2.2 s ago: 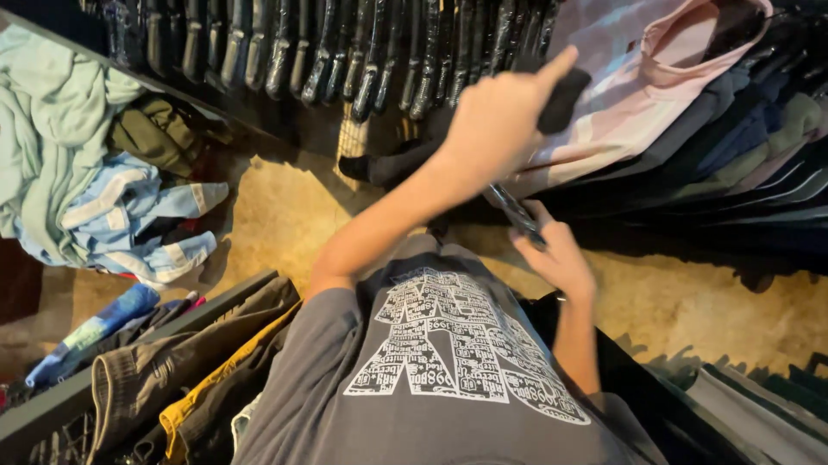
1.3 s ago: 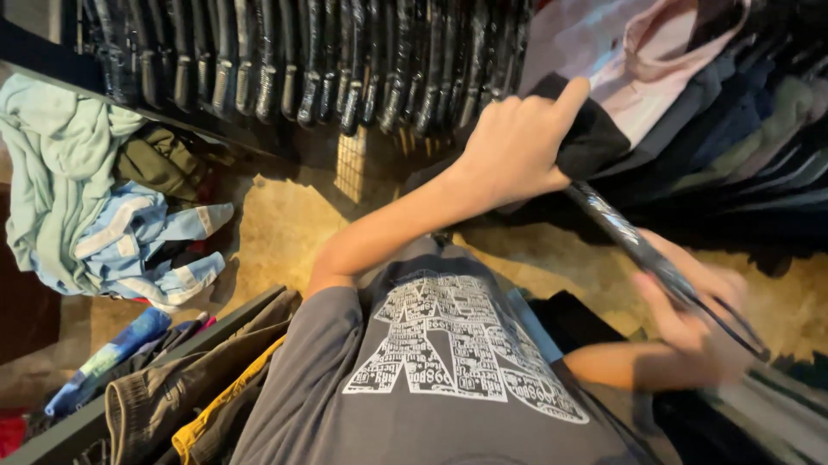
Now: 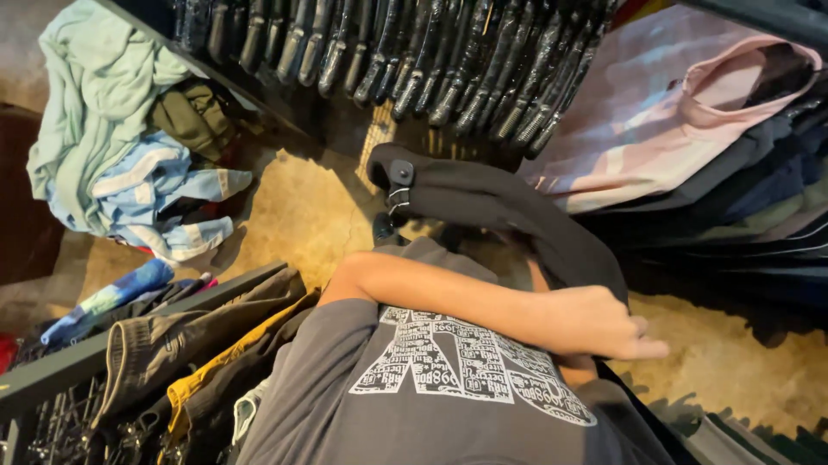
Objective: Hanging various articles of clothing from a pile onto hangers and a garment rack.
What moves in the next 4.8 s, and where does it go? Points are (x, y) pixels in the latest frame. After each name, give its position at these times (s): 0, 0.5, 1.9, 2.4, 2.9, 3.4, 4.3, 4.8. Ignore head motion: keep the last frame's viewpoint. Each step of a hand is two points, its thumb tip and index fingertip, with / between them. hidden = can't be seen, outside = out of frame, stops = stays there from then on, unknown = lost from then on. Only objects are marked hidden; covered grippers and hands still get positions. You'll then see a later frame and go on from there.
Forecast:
black hoodie: (511, 207) (499, 183) (498, 174) (455, 163) (477, 164) (515, 132) (505, 162) (484, 134)
black plastic hanger: (537, 265) (549, 240) (543, 212) (460, 143) (450, 133) (443, 144) (447, 166) (427, 138)
left hand: (605, 344)/(661, 344) (432, 207)/(421, 172) (472, 188)/(436, 142) (373, 137)/(341, 102) (360, 144)/(351, 128) (366, 159)/(355, 135) (428, 189)/(440, 152) (403, 171)/(409, 148)
right hand: (515, 219)/(519, 209) (532, 215)/(526, 206) (552, 188)/(543, 161) (546, 220)/(558, 199) (612, 159)/(610, 153) (642, 158)/(670, 151) (562, 91)/(581, 132) (575, 152)/(586, 132)

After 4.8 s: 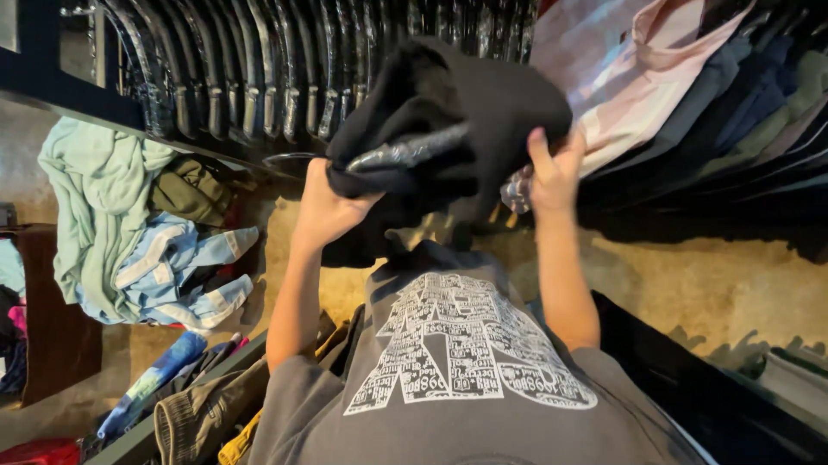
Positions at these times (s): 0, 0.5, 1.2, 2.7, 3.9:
black hoodie: (446, 136) (506, 120) (493, 119) (473, 165) (529, 207)
black plastic hanger: (395, 155) (441, 168) (403, 162) (542, 133) (618, 200)
left hand: (381, 190)/(382, 169) (383, 208)/(379, 191) (404, 158)/(386, 148) (363, 134)/(373, 121) (437, 73)/(431, 81)
right hand: (539, 125)/(545, 103) (662, 86)/(637, 69) (647, 60)/(635, 72) (575, 191)/(578, 163) (600, 239)/(606, 211)

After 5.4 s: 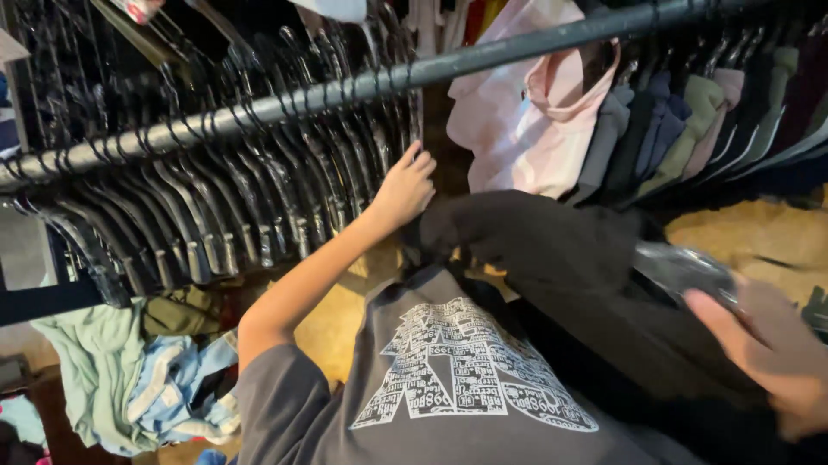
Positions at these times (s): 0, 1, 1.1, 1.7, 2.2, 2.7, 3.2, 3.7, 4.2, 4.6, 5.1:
black hoodie: (569, 278) (497, 111) (493, 111) (499, 128) (512, 127) (492, 133) (516, 121) (502, 113) (492, 115) (508, 130) (494, 150)
black plastic hanger: (686, 274) (558, 31) (552, 32) (540, 58) (540, 58) (540, 58) (540, 58) (540, 58) (540, 58) (542, 80) (533, 75)
left hand: (432, 192)/(422, 184) (446, 195)/(435, 190) (448, 191)/(437, 186) (452, 178)/(440, 174) (529, 167)/(489, 135) (511, 177)/(487, 150) (513, 127)/(512, 87) (516, 136)/(503, 114) (514, 136)/(497, 104) (524, 152)/(509, 125) (503, 111)/(486, 84)
right hand: (692, 298)/(680, 274) (544, 42)/(557, 43) (538, 46)/(560, 42) (533, 262)/(525, 258) (526, 263)/(524, 255) (524, 126)/(507, 118) (530, 123)/(545, 94) (504, 124)/(499, 107) (505, 120)/(505, 113) (517, 104)/(512, 99) (505, 135)/(511, 111)

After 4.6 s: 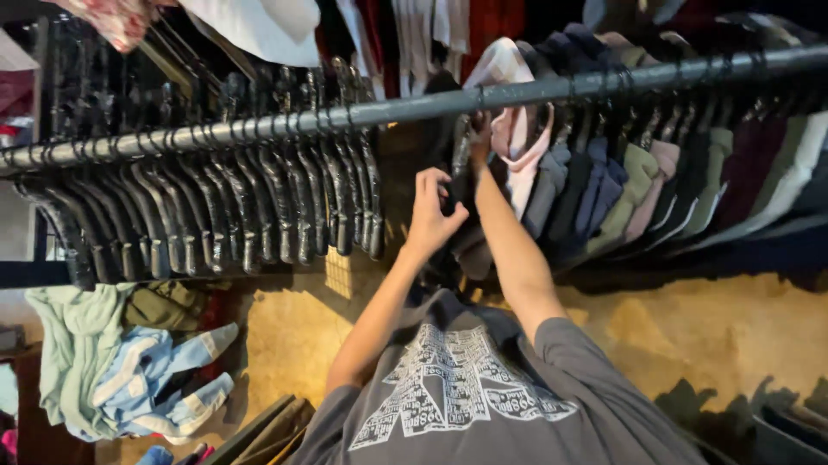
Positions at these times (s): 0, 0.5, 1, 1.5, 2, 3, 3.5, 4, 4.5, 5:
black hoodie: (450, 174) (428, 194) (408, 204) (397, 215) (354, 458) stops
black plastic hanger: (462, 142) (442, 141) (448, 136) stops
mint green hoodie: (78, 342) (78, 342) (78, 342) (78, 342) (78, 342) (78, 342) (78, 342) (123, 387) outside outside
left hand: (459, 198)/(447, 172) (444, 156)/(431, 130) (449, 143)/(445, 108) (402, 281)/(389, 255) (300, 400)/(291, 386) outside outside outside outside outside
right hand: (471, 147)/(470, 141) (449, 177)/(459, 155) (441, 167)/(453, 146) (420, 257)/(422, 239) (297, 399)/(288, 391) (140, 462)/(143, 449) (147, 431)/(147, 413) (168, 414)/(157, 395) outside/(2, 416) outside

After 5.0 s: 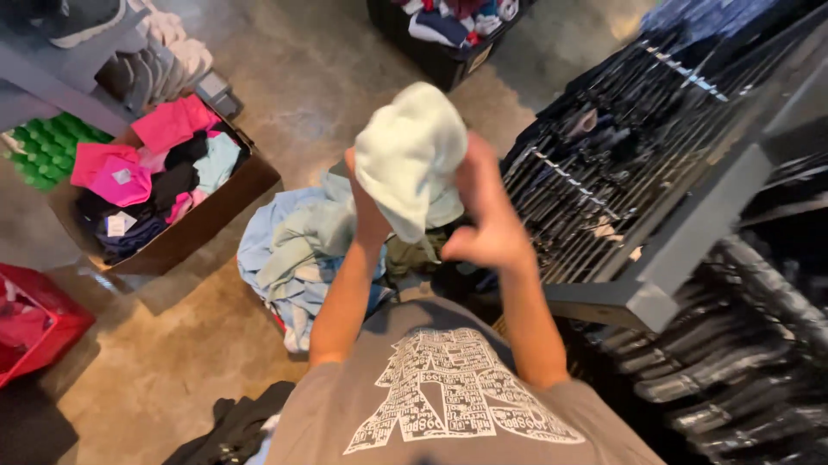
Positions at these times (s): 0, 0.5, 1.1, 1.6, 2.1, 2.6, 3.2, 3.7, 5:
mint green hoodie: (408, 161) (502, 359) outside outside outside outside outside outside outside
left hand: (431, 182)/(398, 150) (482, 408)/(440, 406) (442, 407)/(432, 387) outside outside outside outside outside outside
right hand: (429, 241)/(443, 137) (622, 309)/(594, 287) outside outside outside outside outside outside outside

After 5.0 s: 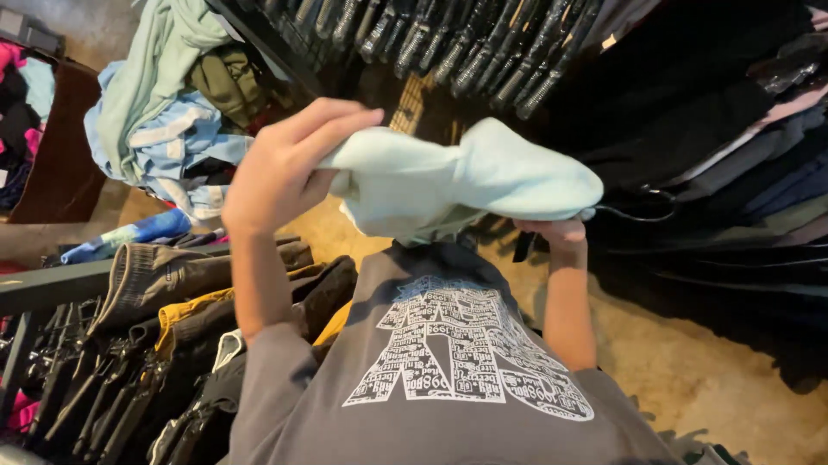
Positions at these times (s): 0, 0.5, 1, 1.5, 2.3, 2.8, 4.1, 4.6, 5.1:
mint green hoodie: (453, 181) (502, 193) (404, 162) (398, 156) (430, 137) (445, 154) (470, 139) (470, 167) (509, 172)
black plastic hanger: (569, 216) (567, 242) (477, 137) (416, 131) (419, 155) (421, 169) (435, 151) (480, 159) (567, 172)
left hand: (341, 162)/(376, 119) (451, 200)/(440, 159) (378, 147)/(328, 117) (328, 147)/(286, 130) (334, 163)/(297, 135) (338, 166)/(302, 131) (422, 162)/(415, 123) (485, 182)/(479, 129) (400, 132)/(403, 127)
right hand: (503, 275)/(498, 266) (520, 200)/(497, 195) (481, 164)/(455, 164) (541, 196)/(533, 173) (570, 181)/(546, 166) (571, 220)/(578, 207) (574, 160)/(589, 119) (504, 190)/(494, 173) (599, 211)/(581, 189)

